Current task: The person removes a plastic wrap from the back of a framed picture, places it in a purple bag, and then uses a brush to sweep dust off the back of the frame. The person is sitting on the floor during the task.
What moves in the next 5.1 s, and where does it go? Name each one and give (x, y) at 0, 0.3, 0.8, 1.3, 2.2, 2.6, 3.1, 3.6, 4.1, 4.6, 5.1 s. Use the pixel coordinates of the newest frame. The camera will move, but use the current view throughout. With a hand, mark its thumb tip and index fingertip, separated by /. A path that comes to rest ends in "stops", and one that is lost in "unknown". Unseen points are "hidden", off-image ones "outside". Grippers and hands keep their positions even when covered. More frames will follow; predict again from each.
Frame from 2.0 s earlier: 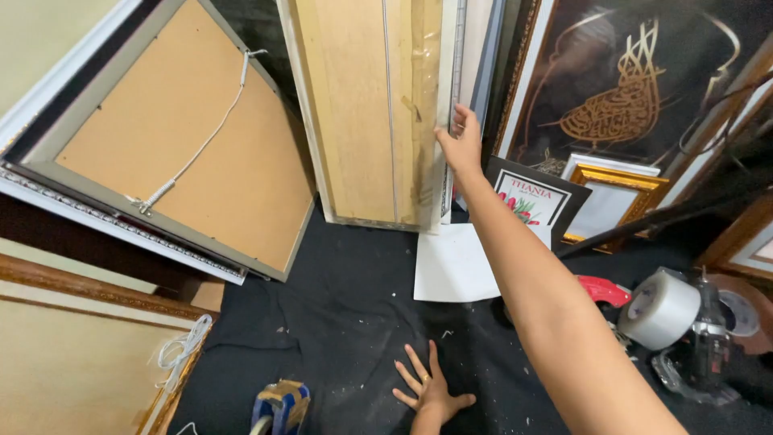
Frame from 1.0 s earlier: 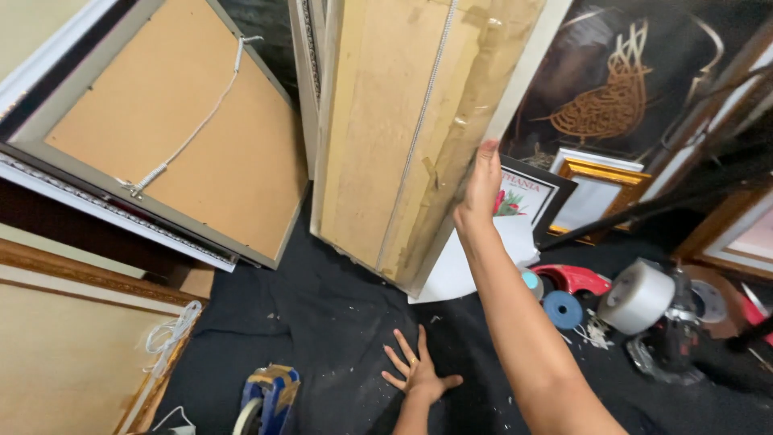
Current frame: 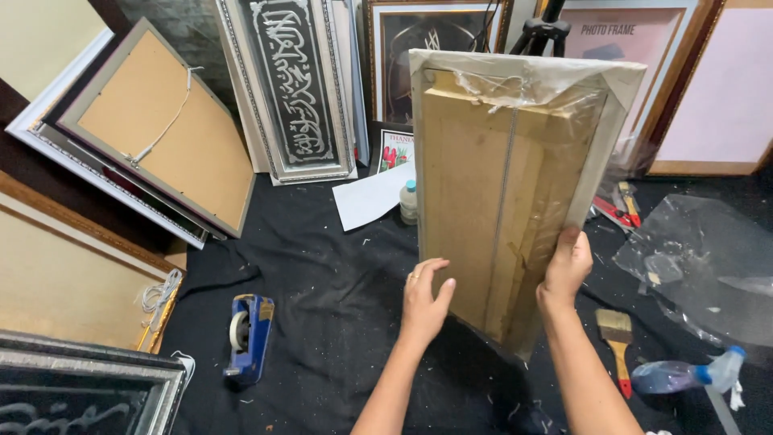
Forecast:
silver framed calligraphy picture: (505, 199) (508, 203) (400, 232) (325, 280) (425, 318) (429, 327) (428, 327) (438, 341) (445, 326) stops
clear plastic wrap: (550, 193) (555, 197) (404, 232) (325, 280) (425, 318) (429, 327) (428, 327) (438, 341) (445, 326) stops
dark blue cloth rag: hidden hidden hidden (502, 428) (502, 428) (502, 428) (502, 428) (502, 428) (502, 428) (502, 428) outside
left hand: (452, 281)/(448, 264) (504, 288)/(490, 259) (498, 307)/(403, 287) (376, 403)/(319, 377) (379, 380)/(377, 365) (362, 378)/(368, 375) (355, 394)/(330, 418) (395, 403)/(367, 408) (429, 433)/(394, 424) outside (423, 394)/(420, 393)
right hand: (577, 223)/(557, 242) (580, 246)/(561, 266) (543, 362)/(489, 325) (461, 389)/(444, 411) (521, 382)/(525, 385) (516, 382)/(520, 385) (503, 396)/(501, 396) (510, 399)/(506, 398) outside (523, 403)/(523, 407) (535, 416)/(533, 401)

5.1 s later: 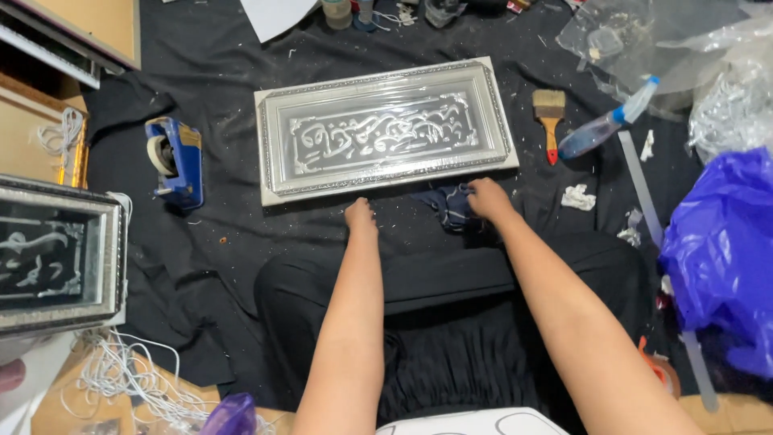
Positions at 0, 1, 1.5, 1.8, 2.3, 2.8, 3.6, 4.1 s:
silver framed calligraphy picture: (384, 130) (382, 126) (382, 122) (390, 133) (397, 104) (399, 85) (398, 133) (400, 163)
clear plastic wrap: (384, 130) (382, 126) (382, 122) (390, 132) (396, 97) (396, 69) (396, 75) (399, 113)
dark blue cloth rag: (449, 205) (528, 171) stops
left hand: (365, 198)/(365, 201) (358, 176)/(358, 180) (349, 153)/(343, 155) (352, 150)/(352, 163) (345, 100)/(348, 116) (276, 108)/(218, 110) (281, 103)/(247, 117) (301, 134)/(269, 154)
right hand: (470, 194)/(468, 184) (517, 147)/(520, 150) (530, 123)/(534, 127) (560, 122)/(563, 134) (561, 61)/(569, 65) (565, 16)/(558, 32) (516, 74)/(533, 79) (523, 101)/(520, 113)

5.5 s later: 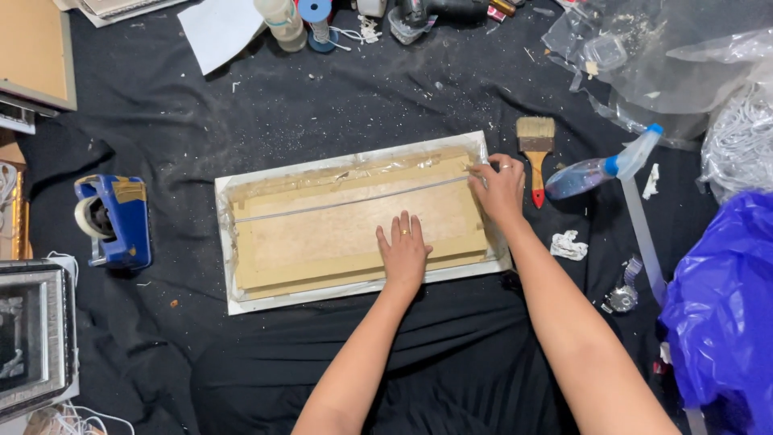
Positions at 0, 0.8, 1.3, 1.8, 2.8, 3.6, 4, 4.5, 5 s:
left hand: (429, 249)/(413, 219) (431, 251)/(413, 220) (432, 250)/(415, 220) (431, 252)/(414, 221) (431, 252)/(413, 221) (431, 250)/(413, 219) (429, 251)/(412, 220) (430, 251)/(413, 220) (416, 241)/(402, 214)
right hand: (473, 180)/(476, 171) (516, 188)/(513, 170) (468, 195)/(487, 183) (490, 174)/(496, 164) (477, 170)/(487, 153) (506, 156)/(498, 153) (481, 160)/(480, 152) (475, 129)/(480, 130) (393, 167)/(396, 155)

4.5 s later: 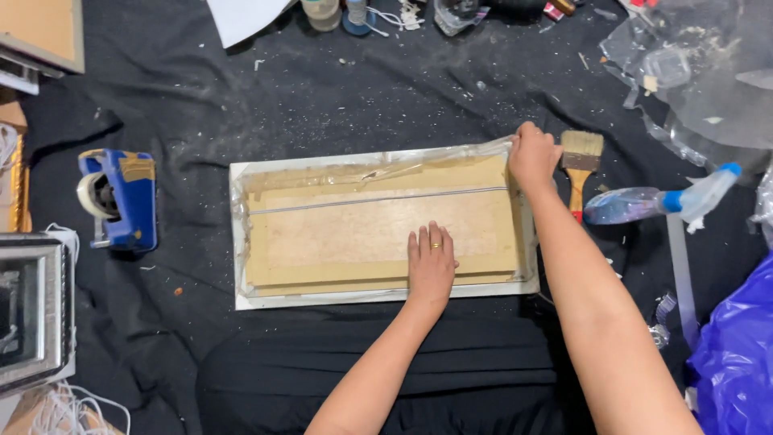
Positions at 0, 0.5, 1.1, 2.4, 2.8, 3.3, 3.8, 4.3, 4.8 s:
clear plastic wrap: (417, 162) (408, 164) (390, 169) (385, 171) (377, 173) (382, 167) (376, 161) (390, 167) (388, 149)
left hand: (455, 266)/(441, 231) (442, 254)/(429, 224) (338, 218)/(325, 202) (346, 213)/(342, 196) (354, 201)/(349, 186) (375, 173)/(376, 179) (358, 141)/(348, 132) (258, 247)/(255, 236) (264, 239)/(254, 232)
right hand: (516, 137)/(521, 138) (424, 171)/(428, 158) (417, 166)/(438, 171) (407, 167)/(403, 163) (372, 181)/(379, 173) (377, 173)/(381, 172) (373, 178)/(380, 145) (362, 201)/(366, 190) (365, 161)/(354, 153)

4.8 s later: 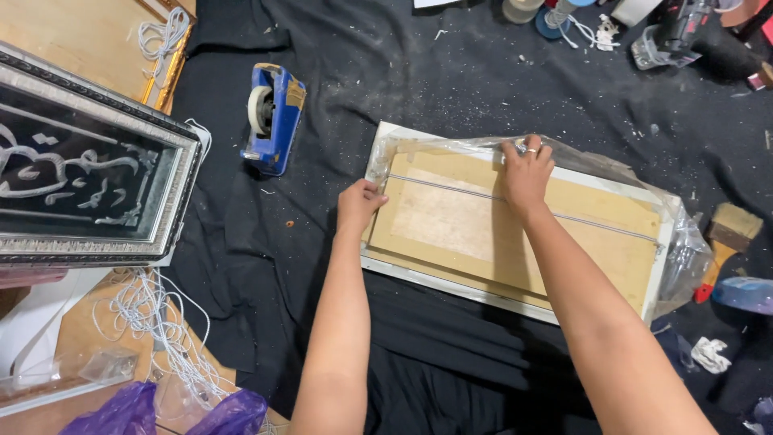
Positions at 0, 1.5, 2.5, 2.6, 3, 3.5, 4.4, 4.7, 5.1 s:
silver framed calligraphy picture: (517, 227) (509, 234) (526, 215) stops
clear plastic wrap: (543, 157) (529, 178) (547, 161) (548, 160) (544, 169) stops
left hand: (386, 202)/(376, 191) (344, 222)/(342, 218) (366, 203)/(367, 200) (364, 206)/(371, 198) (360, 223)/(364, 214) (357, 224)/(352, 216) (345, 188)/(347, 197) (364, 208)/(371, 203) (358, 205)/(361, 198)
right hand: (511, 160)/(504, 149) (377, 253)/(373, 248) (410, 217)/(401, 204) (409, 217)/(400, 204) (406, 221)/(399, 211) (385, 239)/(373, 224) (430, 257)/(428, 241) (411, 245)/(413, 232) (411, 246)/(413, 243)

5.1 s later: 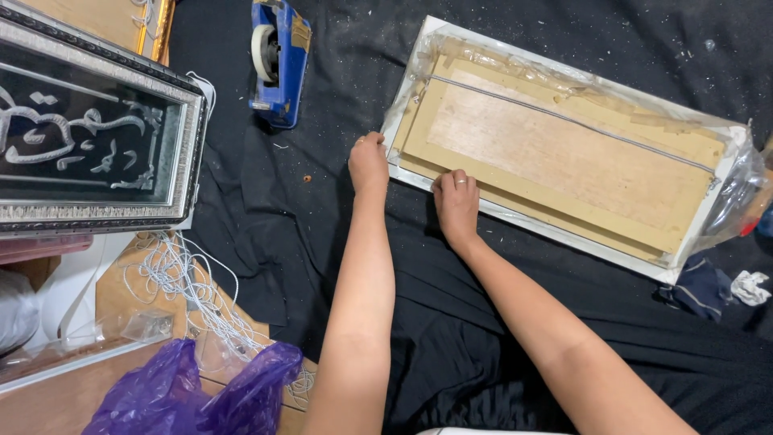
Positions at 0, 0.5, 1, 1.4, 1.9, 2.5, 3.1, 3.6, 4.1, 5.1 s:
silver framed calligraphy picture: (562, 147) (559, 149) (562, 150) (562, 152) (559, 157) (557, 156) (550, 118) (537, 109) (538, 109) (532, 103)
clear plastic wrap: (586, 87) (586, 87) (590, 88) (589, 88) (588, 90) (615, 106) (624, 69) (598, 58) stops
left hand: (379, 149)/(381, 141) (388, 152)/(399, 147) (395, 149)/(396, 151) (380, 171)/(376, 177) (365, 164)/(361, 154) (540, 218)/(545, 211) (532, 194)/(530, 196) (538, 196)/(549, 187) (578, 220)/(591, 212) (615, 233)/(617, 222)
right hand: (437, 189)/(440, 186) (432, 194)/(436, 194) (431, 196)/(436, 194) (434, 196)/(437, 191) (451, 211)/(445, 197) (575, 253)/(580, 241) (590, 223)/(591, 222) (657, 234)/(655, 227) (631, 228)/(633, 225) (640, 209)/(648, 220)

